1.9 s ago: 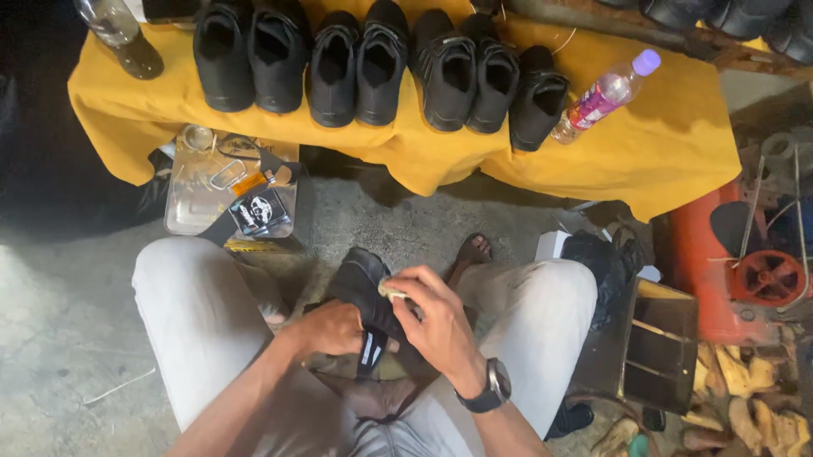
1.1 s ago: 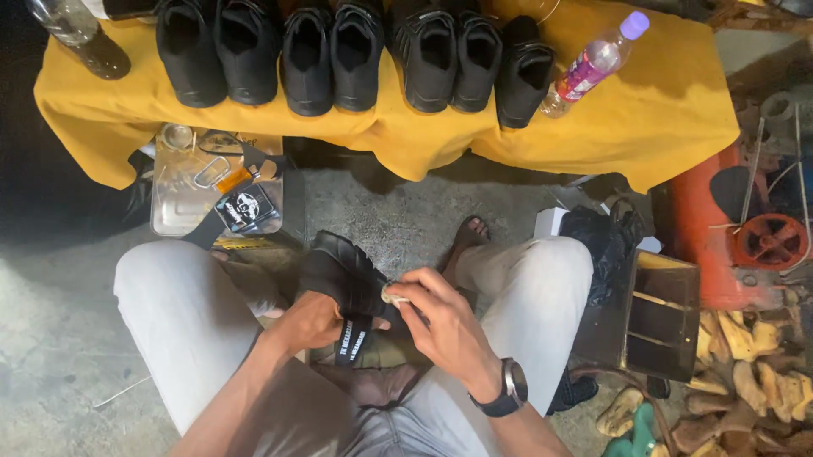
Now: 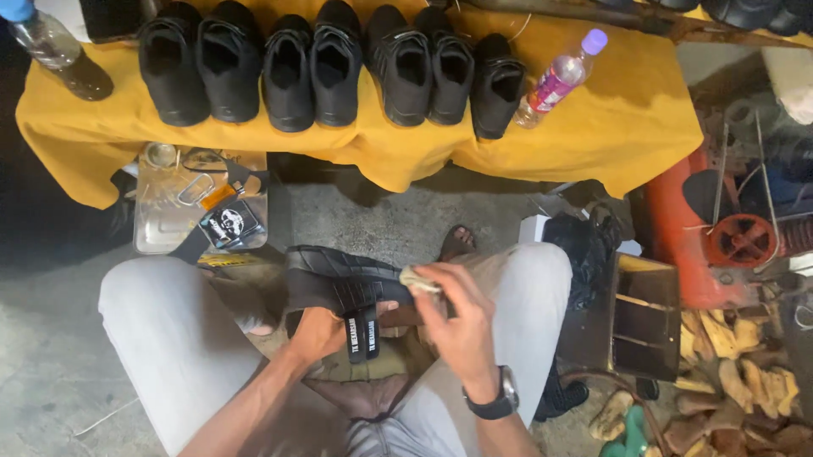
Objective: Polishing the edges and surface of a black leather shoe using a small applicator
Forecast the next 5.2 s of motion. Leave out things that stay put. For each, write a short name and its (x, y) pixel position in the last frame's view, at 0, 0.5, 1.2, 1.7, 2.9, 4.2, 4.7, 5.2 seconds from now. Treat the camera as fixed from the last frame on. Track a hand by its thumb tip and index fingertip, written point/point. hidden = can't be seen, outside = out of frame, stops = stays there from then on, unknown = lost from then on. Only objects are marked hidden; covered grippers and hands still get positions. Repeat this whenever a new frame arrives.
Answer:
small beige applicator wad: (415, 279) (446, 282) (434, 266) (438, 270) (428, 269) (420, 258) (387, 280) (385, 282)
left hand: (380, 312)/(386, 298) (374, 288)/(364, 270) (362, 321)/(340, 340) (367, 334)/(340, 348) (371, 338)/(346, 350) (378, 334)/(364, 345) (373, 321)/(371, 314) (376, 312)/(374, 303)
right hand: (420, 292)/(423, 271) (445, 291)/(442, 276) (436, 276)/(439, 257) (442, 278)/(436, 265) (441, 274)/(429, 260) (423, 267)/(416, 255) (397, 286)/(388, 274) (390, 292)/(386, 274)

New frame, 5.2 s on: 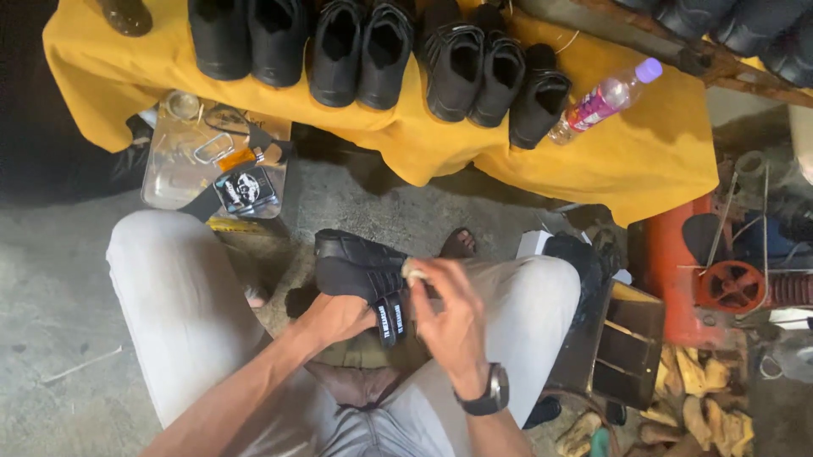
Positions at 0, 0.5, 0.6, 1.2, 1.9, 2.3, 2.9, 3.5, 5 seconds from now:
small beige applicator wad: (412, 270) (407, 285) (409, 297) (416, 273) (405, 287) (396, 289) (398, 288) (388, 281) (382, 279)
left hand: (390, 299)/(388, 289) (375, 304)/(364, 305) (374, 304)/(355, 309) (378, 310)/(348, 323) (359, 297)/(333, 308) (343, 295)/(320, 305) (342, 300)/(320, 310) (340, 303)/(317, 312) (338, 313)/(318, 321)
right hand: (416, 282)/(413, 263) (410, 294)/(405, 280) (414, 300)/(408, 285) (417, 286)/(413, 270) (409, 294)/(403, 278) (399, 297)/(395, 280) (401, 296)/(394, 279) (392, 287)/(386, 270) (381, 294)/(382, 270)

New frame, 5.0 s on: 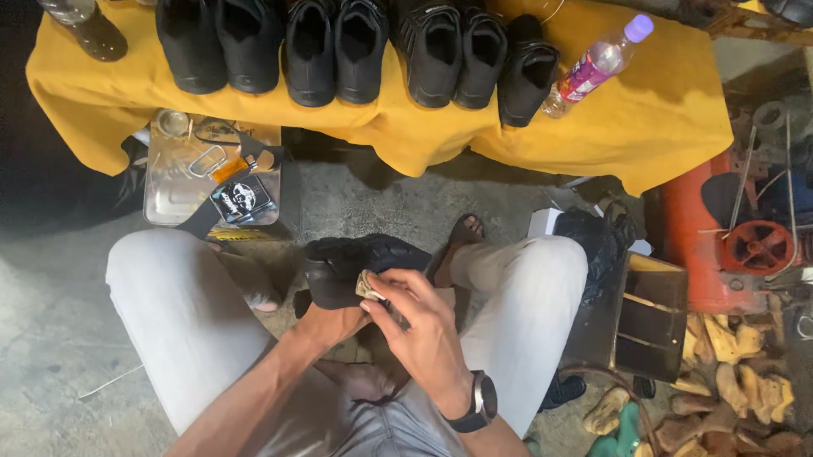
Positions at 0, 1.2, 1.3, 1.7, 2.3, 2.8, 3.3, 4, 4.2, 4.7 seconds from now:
small beige applicator wad: (368, 286) (377, 281) (376, 294) (388, 279) (417, 258) (402, 264) (397, 270) (386, 278) (383, 285) (401, 272)
left hand: (343, 317)/(324, 327) (345, 313)/(327, 322) (345, 314)/(328, 321) (346, 309)/(329, 316) (345, 310)/(330, 317) (347, 310)/(333, 316) (348, 312)/(335, 317) (383, 308)/(368, 313) (391, 309)/(375, 314) (390, 317)/(376, 319)
right hand: (368, 301)/(367, 277) (385, 293)/(380, 282) (381, 300)/(378, 290) (394, 286)/(387, 272) (422, 272)/(418, 261) (407, 274)/(403, 261) (396, 282)/(394, 268) (390, 285)/(385, 269) (391, 287)/(386, 280) (401, 281)/(397, 271)

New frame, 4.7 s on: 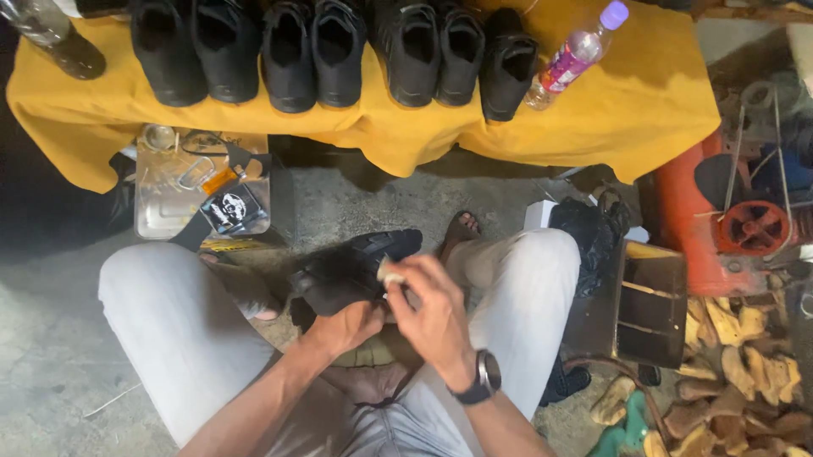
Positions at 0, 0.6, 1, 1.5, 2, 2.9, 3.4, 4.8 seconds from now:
black shoe with velcro straps: (351, 270) (351, 270) (360, 261) (351, 278) (346, 272) (345, 270) (358, 266) (325, 247)
small beige applicator wad: (389, 272) (378, 284) (338, 286) (379, 254) (363, 267) (347, 272) (420, 248) (401, 229)
left hand: (385, 317)/(372, 320) (390, 312)/(381, 306) (387, 312)/(390, 294) (382, 304)/(381, 289) (354, 293)/(352, 284) (385, 314)/(376, 309) (386, 308)/(386, 281) (349, 261)/(343, 241)
right hand: (390, 280)/(384, 270) (386, 288)/(380, 277) (352, 289)/(346, 283) (381, 265)/(376, 256) (367, 274)/(363, 266) (354, 281)/(346, 275) (425, 257)/(421, 244) (402, 239)/(398, 225)

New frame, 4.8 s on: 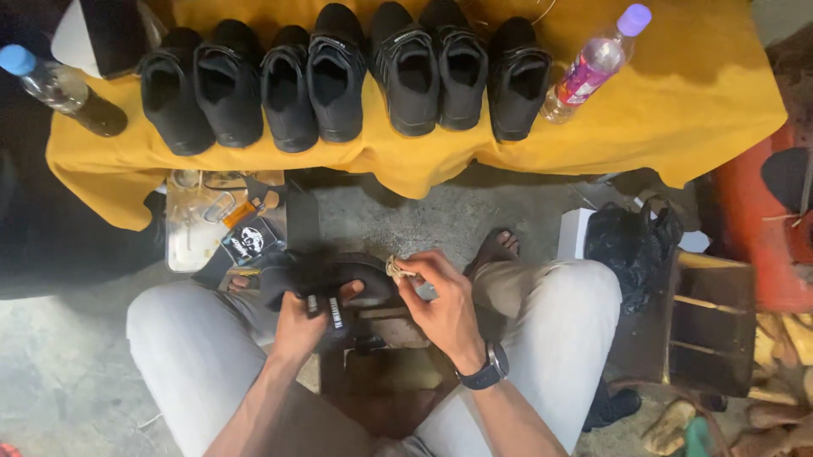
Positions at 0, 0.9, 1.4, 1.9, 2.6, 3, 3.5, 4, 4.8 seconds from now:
black shoe with velcro straps: (328, 282) (322, 269) (332, 277) (328, 269) (333, 274) (338, 275) (348, 279) (370, 273) (369, 275)
small beige applicator wad: (398, 268) (397, 277) (401, 270) (406, 276) (404, 265) (406, 273) (396, 266) (426, 247) (418, 241)
left hand: (352, 296)/(346, 275) (345, 282)/(346, 269) (365, 292)/(364, 283) (359, 287)/(354, 274) (346, 288)/(350, 275) (343, 266)/(354, 262) (360, 260)/(359, 260) (338, 258)/(368, 256) (342, 263)/(361, 266)
right hand: (400, 278)/(394, 264) (399, 281)/(394, 269) (400, 278)/(399, 268) (403, 278)/(403, 269) (407, 275)/(406, 266) (405, 275)/(405, 267) (401, 272)/(397, 262) (425, 258)/(424, 244) (420, 255)/(417, 245)

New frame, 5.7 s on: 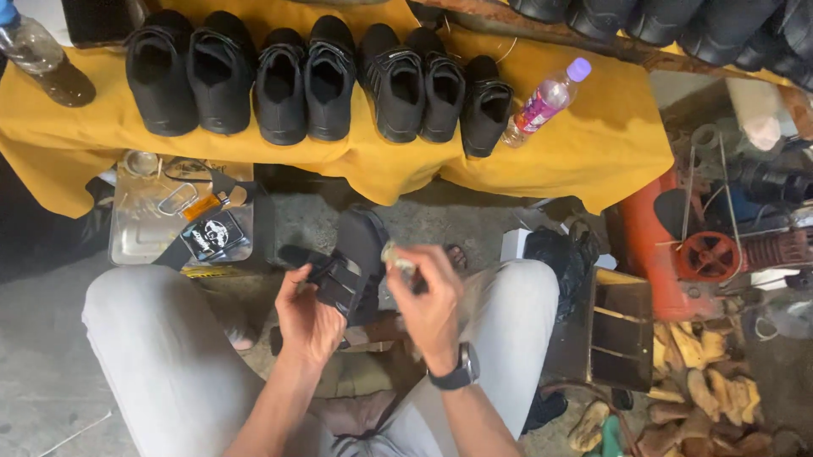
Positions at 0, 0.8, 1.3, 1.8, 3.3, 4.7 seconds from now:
black shoe with velcro straps: (352, 267) (365, 272) (356, 270) (348, 287) (357, 279) (330, 274)
small beige applicator wad: (395, 256) (402, 228) (395, 275) (397, 277) (395, 248) (372, 321)
left hand: (312, 268)/(334, 249) (328, 270)/(355, 252) (302, 272)/(341, 245) (287, 292)/(318, 261) (297, 280)/(346, 260) (263, 275)/(302, 249)
right hand: (393, 264)/(395, 249) (400, 237)/(400, 223) (395, 284)/(397, 277) (399, 289)/(400, 282) (391, 253)/(399, 246) (368, 325)/(372, 312)

